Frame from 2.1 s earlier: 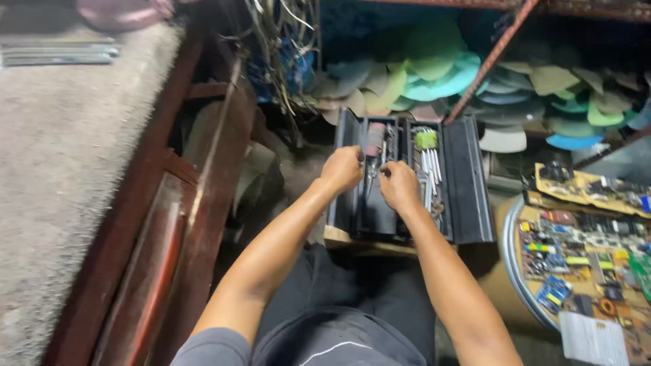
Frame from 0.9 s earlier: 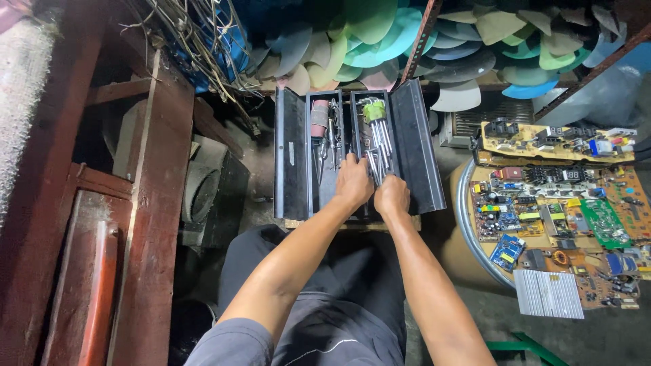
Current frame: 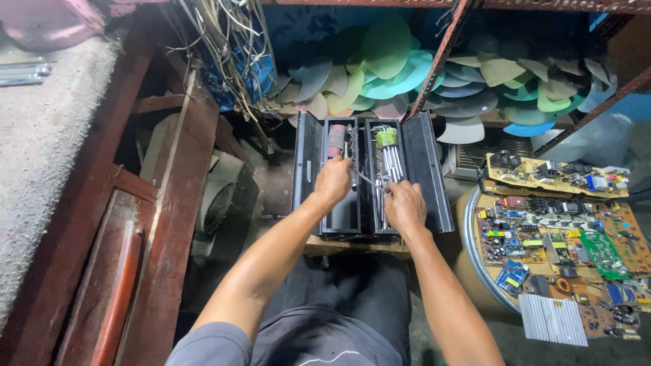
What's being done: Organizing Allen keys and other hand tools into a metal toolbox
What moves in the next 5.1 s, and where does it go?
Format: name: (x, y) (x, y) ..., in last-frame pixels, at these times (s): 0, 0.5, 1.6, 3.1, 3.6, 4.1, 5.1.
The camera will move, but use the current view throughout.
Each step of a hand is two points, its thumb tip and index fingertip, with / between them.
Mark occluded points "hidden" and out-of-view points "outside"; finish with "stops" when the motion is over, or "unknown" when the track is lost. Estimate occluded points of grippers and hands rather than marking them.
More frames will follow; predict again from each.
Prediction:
long silver Allen key: (365, 179) (317, 165) (13, 105) outside outside outside outside
left hand: (346, 171)/(352, 169) (283, 163)/(288, 159) outside outside outside outside (314, 165)/(315, 158)
right hand: (387, 198)/(386, 193) (348, 180)/(346, 173) (47, 109)/(45, 102) (17, 97)/(21, 91) (17, 98)/(15, 89) outside (357, 169)/(356, 163)

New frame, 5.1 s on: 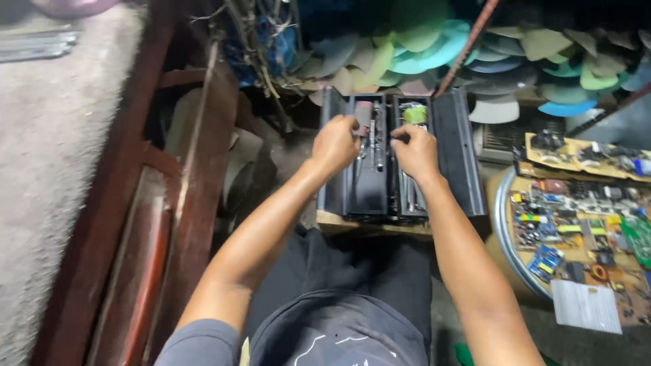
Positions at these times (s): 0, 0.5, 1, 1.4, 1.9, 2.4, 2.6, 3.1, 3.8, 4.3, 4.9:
long silver Allen key: hidden hidden hidden (421, 164) (380, 165) (263, 120) (191, 103) (80, 96) (8, 70) (15, 68) (15, 63)
left hand: (354, 139)/(355, 131) (401, 169)/(401, 163) (408, 169)/(407, 160) (397, 149)/(404, 143) (354, 172)/(355, 165) (230, 129)/(230, 119) (146, 111)/(152, 104) (48, 107)/(47, 98) outside outside outside
right hand: (394, 144)/(393, 138) (421, 185)/(419, 180) (428, 184)/(428, 184) (437, 177)/(436, 175) (417, 168)/(411, 162) (300, 129)/(299, 126) (234, 111)/(236, 108) (118, 103)/(120, 97) (63, 82)/(68, 77) (62, 66)/(68, 64) (57, 72)/(52, 57)

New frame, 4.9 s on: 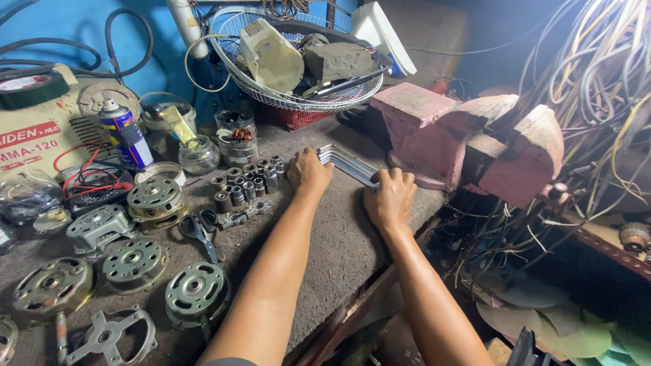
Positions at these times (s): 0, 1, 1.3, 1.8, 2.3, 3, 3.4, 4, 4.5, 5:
medium silver Allen key: hidden hidden hidden hidden hidden outside outside (478, 325) (358, 223) (330, 200)
left hand: (331, 167)/(312, 155) (465, 331)/(460, 317) outside outside outside outside outside (435, 303)/(439, 296) (323, 193)/(329, 195) (301, 180)/(300, 177)
right hand: (367, 189)/(375, 183) (473, 357)/(482, 347) outside outside outside outside outside outside/(522, 356) (391, 251)/(392, 245) (355, 219)/(358, 219)

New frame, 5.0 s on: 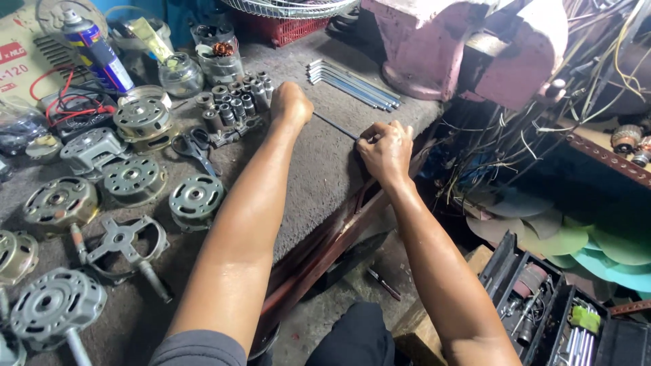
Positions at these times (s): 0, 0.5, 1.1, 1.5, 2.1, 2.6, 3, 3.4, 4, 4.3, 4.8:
medium silver Allen key: (335, 125) (337, 111) (345, 102) stops
left hand: (303, 107)/(302, 104) (303, 99)/(299, 92) (319, 92)/(296, 82) (321, 91)/(294, 84) (314, 93)/(297, 87) (307, 92)/(295, 86) (310, 93)/(297, 88) (307, 91)/(295, 87) (431, 123)/(430, 108) (502, 244)/(503, 236) outside/(542, 363)
right hand: (362, 141)/(365, 141) (366, 125)/(372, 127) (373, 117)/(384, 113) (371, 115)/(385, 112) (374, 115)/(386, 113) (372, 115)/(385, 113) (372, 115)/(385, 114) (373, 115)/(386, 114) (457, 168)/(470, 159) (493, 266)/(501, 259) outside

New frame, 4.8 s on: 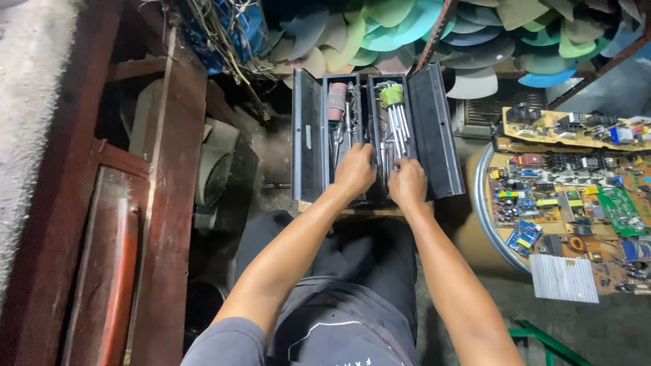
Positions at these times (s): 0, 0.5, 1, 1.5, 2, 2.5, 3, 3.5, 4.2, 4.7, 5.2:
thin silver Allen key: hidden hidden hidden (387, 154) (358, 160) (262, 140) (101, 122) outside outside outside outside
left hand: (371, 168)/(370, 158) (383, 176)/(381, 169) (384, 177)/(383, 167) (378, 142)/(380, 137) (340, 167)/(348, 155) (228, 140)/(232, 129) (55, 125)/(73, 112) outside outside outside outside
right hand: (394, 172)/(394, 165) (395, 179)/(397, 179) (402, 179)/(402, 177) (404, 165)/(398, 160) (383, 163)/(377, 156) (303, 146)/(298, 138) (162, 125)/(157, 117) (13, 94)/(19, 88) outside outside outside

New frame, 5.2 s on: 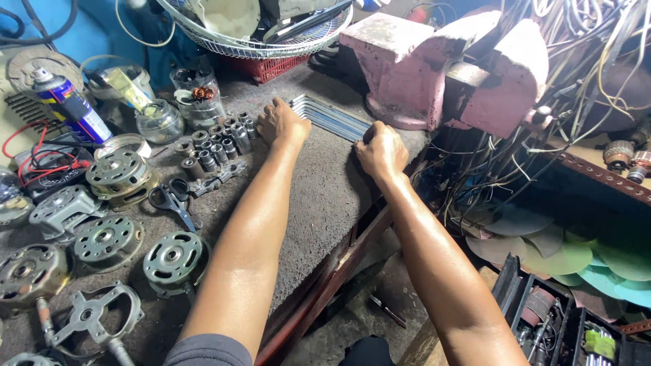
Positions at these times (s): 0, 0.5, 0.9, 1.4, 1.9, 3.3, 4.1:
small thin silver Allen key: hidden hidden hidden hidden hidden (520, 321) (391, 188)
left hand: (305, 122)/(279, 106) (379, 147)/(383, 137) (501, 272)/(501, 261) outside outside (491, 293)/(500, 294) (354, 162)/(360, 162)
right hand: (360, 142)/(369, 140) (433, 176)/(440, 169) (524, 282)/(530, 272) outside outside (549, 362)/(548, 351) (418, 211)/(421, 203)

